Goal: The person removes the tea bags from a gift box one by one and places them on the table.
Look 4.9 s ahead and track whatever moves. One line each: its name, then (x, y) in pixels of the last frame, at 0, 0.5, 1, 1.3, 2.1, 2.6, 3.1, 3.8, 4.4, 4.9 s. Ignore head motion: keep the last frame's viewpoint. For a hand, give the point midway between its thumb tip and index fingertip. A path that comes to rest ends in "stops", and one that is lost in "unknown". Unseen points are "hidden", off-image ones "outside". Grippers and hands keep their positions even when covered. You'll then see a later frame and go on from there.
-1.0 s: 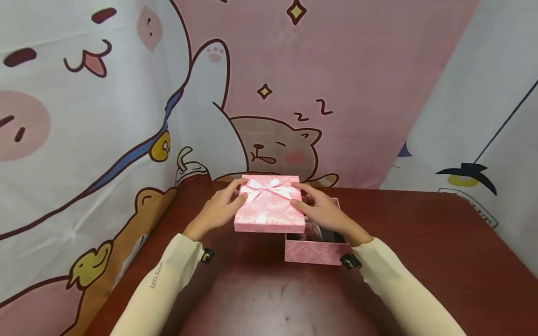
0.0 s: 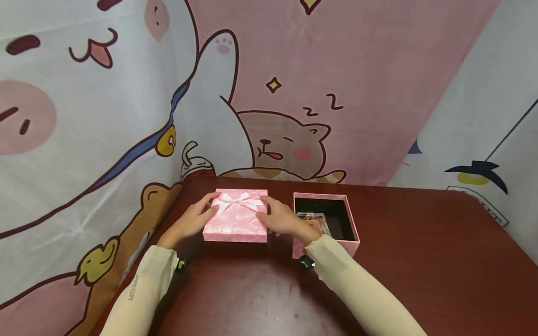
pink gift box lid with bow: (238, 215) (233, 224) stops
left hand: (225, 201) (222, 212) (224, 216) (224, 218) (237, 207) (268, 204) (296, 203) (308, 211) stops
right hand: (263, 206) (257, 217) (259, 218) (261, 221) (266, 208) (301, 205) (324, 208) (326, 218) stops

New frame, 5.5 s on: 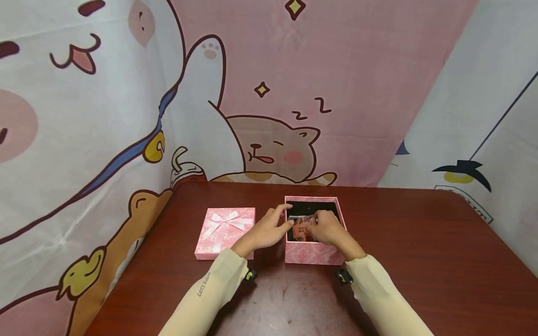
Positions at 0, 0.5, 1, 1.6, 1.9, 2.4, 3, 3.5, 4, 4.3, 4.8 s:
tea bag with orange label: (303, 229) (302, 220) (298, 220) (302, 221) (313, 217) (337, 215) (366, 213) (364, 222) (360, 223) stops
right hand: (315, 226) (311, 213) (301, 216) (309, 215) (319, 211) (345, 208) (374, 207) (373, 217) (366, 219) (364, 221) (362, 221)

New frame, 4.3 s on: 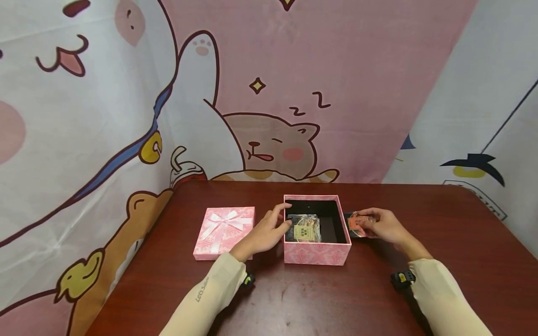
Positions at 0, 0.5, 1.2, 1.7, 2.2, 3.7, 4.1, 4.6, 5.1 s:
right hand: (366, 220) (364, 220) (372, 218) (376, 220) (379, 213) (322, 206) (317, 208) (315, 212) (313, 214)

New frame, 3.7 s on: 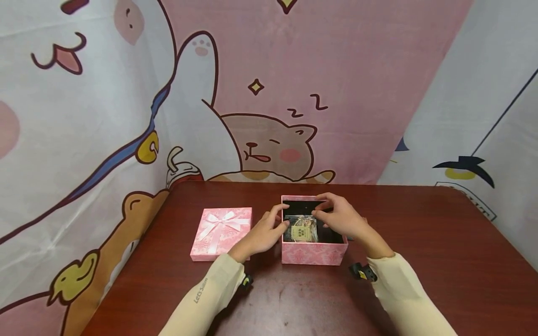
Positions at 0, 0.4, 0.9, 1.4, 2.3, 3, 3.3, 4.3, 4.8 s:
right hand: (319, 206) (314, 209) (312, 212) (311, 214) (311, 216) (307, 220) (301, 221) (299, 227) (307, 218)

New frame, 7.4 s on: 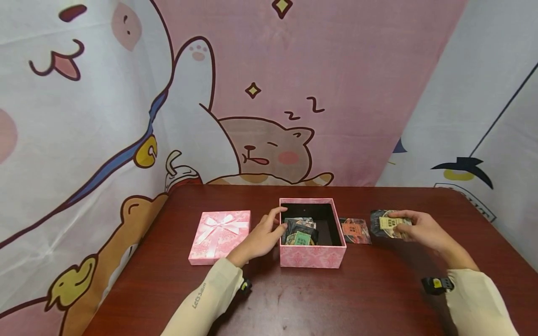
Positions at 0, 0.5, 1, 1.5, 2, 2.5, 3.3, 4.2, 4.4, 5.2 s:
right hand: (399, 221) (395, 228) (395, 230) (401, 229) (394, 222) (378, 211) (351, 204) (329, 209) (323, 212) (311, 220)

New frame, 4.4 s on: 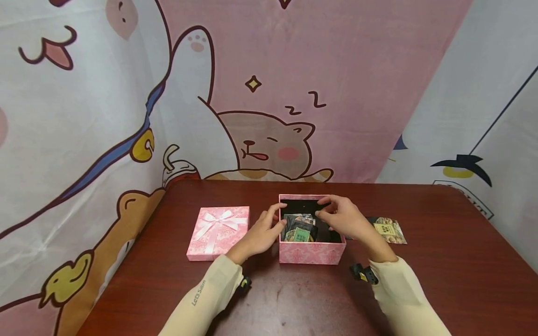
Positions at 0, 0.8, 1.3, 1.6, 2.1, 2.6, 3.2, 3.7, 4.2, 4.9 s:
right hand: (324, 209) (311, 217) (309, 218) (308, 219) (308, 218) (308, 219) (306, 219) (306, 219) (306, 224) (301, 229)

